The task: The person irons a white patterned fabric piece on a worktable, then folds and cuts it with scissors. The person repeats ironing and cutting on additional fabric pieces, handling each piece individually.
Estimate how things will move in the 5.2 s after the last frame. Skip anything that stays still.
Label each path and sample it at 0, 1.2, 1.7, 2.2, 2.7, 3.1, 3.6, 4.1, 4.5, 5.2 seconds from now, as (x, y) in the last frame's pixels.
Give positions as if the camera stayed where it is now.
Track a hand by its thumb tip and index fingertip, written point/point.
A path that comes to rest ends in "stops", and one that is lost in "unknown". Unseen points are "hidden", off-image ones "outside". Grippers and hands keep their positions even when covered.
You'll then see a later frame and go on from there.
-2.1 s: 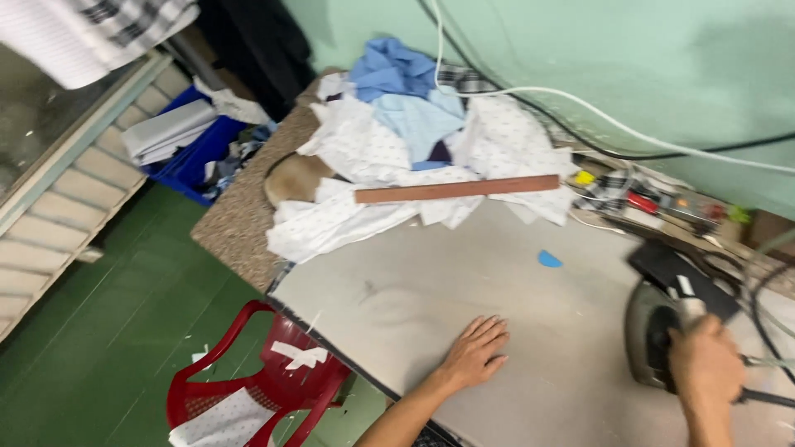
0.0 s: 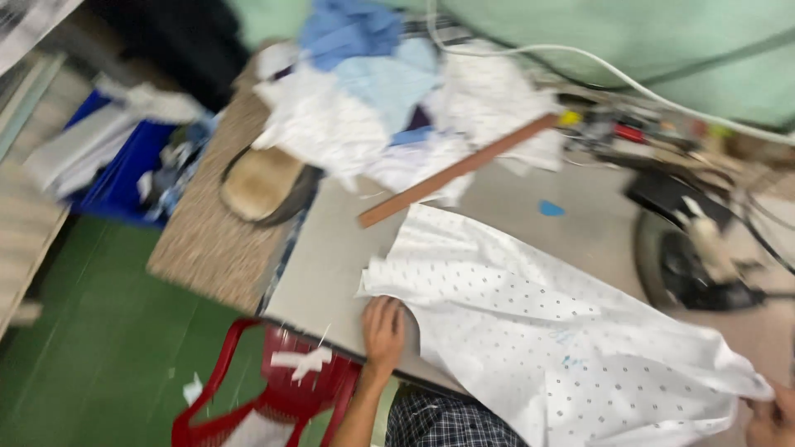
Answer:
large white patterned shirt panel: (559, 335) (561, 333) (606, 363) (619, 377) (633, 382) (654, 397) (649, 388) (658, 387) (586, 348) outside
small white patterned fabric piece: hidden (367, 347) (371, 329) (451, 111) stops
left hand: (403, 310)/(399, 299) (316, 340)/(295, 332) (358, 302)/(361, 297) (503, 228)/(499, 200) (590, 368)/(599, 334) (619, 355)/(619, 353) (579, 329)/(596, 325) (571, 321)/(586, 315) (425, 320)/(427, 311) outside

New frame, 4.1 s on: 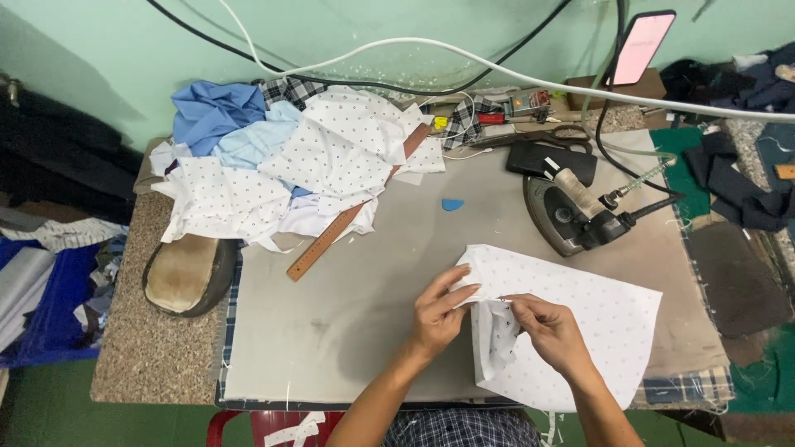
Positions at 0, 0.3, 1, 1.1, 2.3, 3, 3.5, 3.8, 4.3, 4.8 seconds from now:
steam iron: (569, 212) (569, 212) (569, 212) (569, 212) (569, 212) (569, 212) (569, 212) (573, 210) (607, 256) (586, 328)
large white patterned shirt panel: (562, 325) (499, 315) outside outside (446, 324) (451, 334) stops
left hand: (469, 297)/(474, 288) (347, 345)/(348, 337) outside (299, 428)/(293, 435) (384, 380)/(355, 353) (407, 375)/(386, 344) (448, 382)/(425, 349) (519, 343)/(490, 308) (548, 351)/(524, 317) (308, 362)/(281, 357)
right hand: (513, 304)/(497, 316) (504, 260)/(500, 277) outside (588, 411)/(602, 436) (592, 409)/(613, 386) (583, 424)/(591, 383) (590, 343)/(591, 315) (595, 222)/(597, 194) (594, 230)/(612, 228) (576, 343)/(577, 310)

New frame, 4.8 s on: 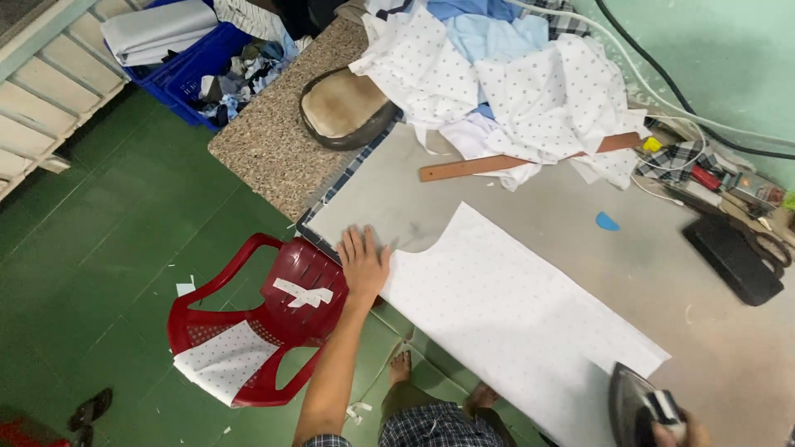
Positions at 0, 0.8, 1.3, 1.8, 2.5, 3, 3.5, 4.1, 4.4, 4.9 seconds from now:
steam iron: (646, 412) (426, 237) (529, 332) (622, 386) (584, 364) (492, 270) (473, 203) (508, 255) (566, 292) (654, 355)
left hand: (393, 248)/(374, 228) (354, 227)/(344, 205) (502, 262)/(501, 228) (511, 269)/(507, 234) (503, 206)/(504, 185) (462, 141)/(463, 138) (337, 176)/(350, 175) (487, 225)/(489, 197) (510, 257)/(512, 224) (506, 258)/(513, 226)
right hand: (628, 416)/(653, 392) (389, 229)/(411, 221) (525, 294)/(540, 313) (636, 353)/(650, 377) (569, 352)/(577, 353) (458, 261)/(477, 253) (440, 192)/(459, 184) (497, 218)/(511, 230) (570, 250)/(582, 269) (667, 319)/(679, 337)

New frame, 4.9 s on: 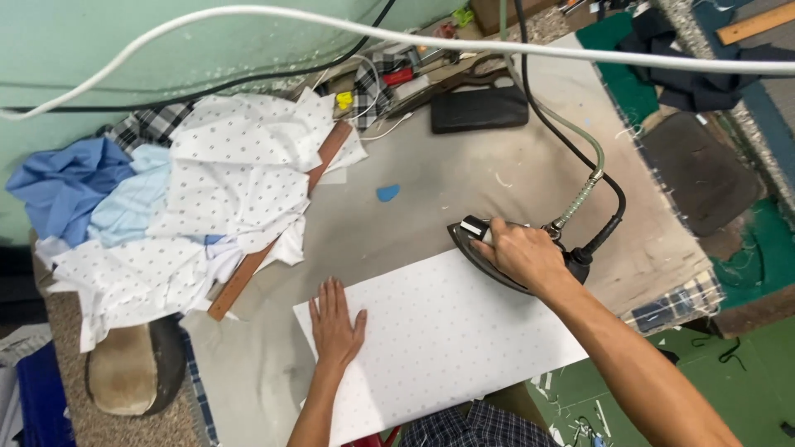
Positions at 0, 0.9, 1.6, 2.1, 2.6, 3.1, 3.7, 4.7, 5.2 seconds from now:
steam iron: (512, 256) (539, 234) (503, 258) (338, 319) (280, 336) (319, 324) (479, 257) (458, 265) (424, 279)
black rectangular pressing block: (479, 109) (475, 125) (347, 365) (248, 415) (239, 409) (371, 404) (591, 306) (562, 313) (562, 313)
left hand: (364, 310)/(339, 283) (483, 146)/(477, 110) (364, 377)/(336, 365) (265, 416)/(232, 417) (251, 415)/(221, 415) (381, 428)/(365, 404) (604, 334)/(605, 299) (348, 348)/(323, 342) (331, 322)/(311, 309)
right hand: (478, 245)/(501, 240) (501, 237)/(521, 227) (475, 272)/(489, 247) (316, 338)/(328, 315) (255, 356)/(267, 327) (282, 334)/(302, 309) (446, 275)/(461, 247) (438, 285)/(449, 262) (401, 298)/(400, 276)

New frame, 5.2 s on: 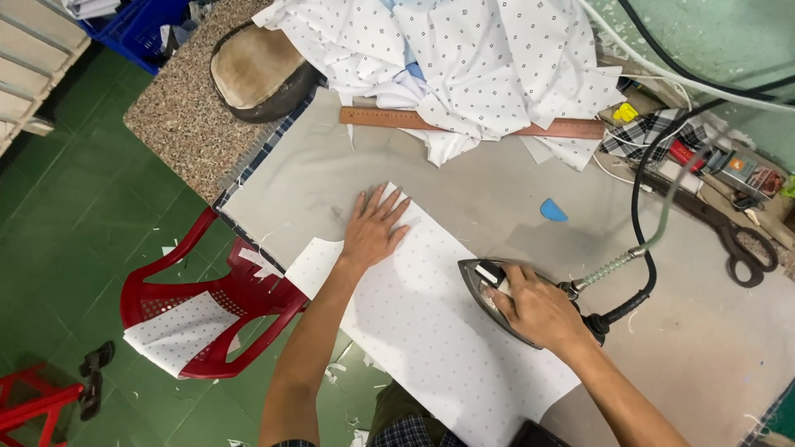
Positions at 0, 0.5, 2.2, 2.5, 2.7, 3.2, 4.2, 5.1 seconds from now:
steam iron: (519, 302) (518, 301) (427, 242) (447, 309) (430, 288) (385, 211) (537, 350) outside
black rectangular pressing block: (540, 436) (540, 436) hidden hidden (524, 413) (392, 300) (419, 246) (604, 391)
right hand: (490, 290)/(503, 274) (491, 296)/(506, 274) (393, 223)/(431, 215) (409, 321)/(424, 291) (390, 300)/(411, 275) (348, 219)/(373, 199) (511, 316)/(535, 325) (745, 423)/outside

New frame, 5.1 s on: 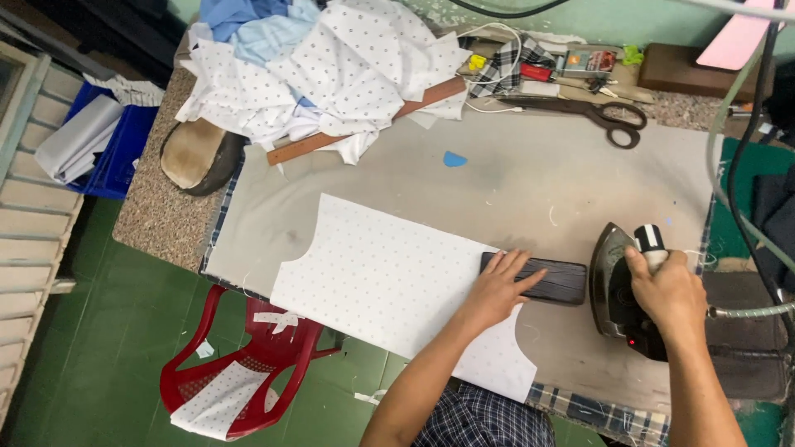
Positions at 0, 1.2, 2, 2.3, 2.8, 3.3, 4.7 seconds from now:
steam iron: (636, 292) (380, 311) (505, 264) (558, 241) (592, 241) (593, 240) (311, 196)
black rectangular pressing block: (534, 278) (323, 247) (447, 306) (433, 237) (301, 249) (328, 255) (404, 295)
left hand: (522, 295)/(543, 268) (325, 269)/(323, 245) (438, 322)/(457, 304) (431, 263)/(436, 235) (313, 264)/(297, 243) (340, 274)/(327, 250) (409, 305)/(408, 288)
right hand: (632, 248)/(665, 270) (346, 284)/(373, 290) (489, 243)/(518, 247) (539, 220)/(569, 218) (578, 209)/(614, 215) (577, 206)/(612, 216) (282, 190)/(307, 176)

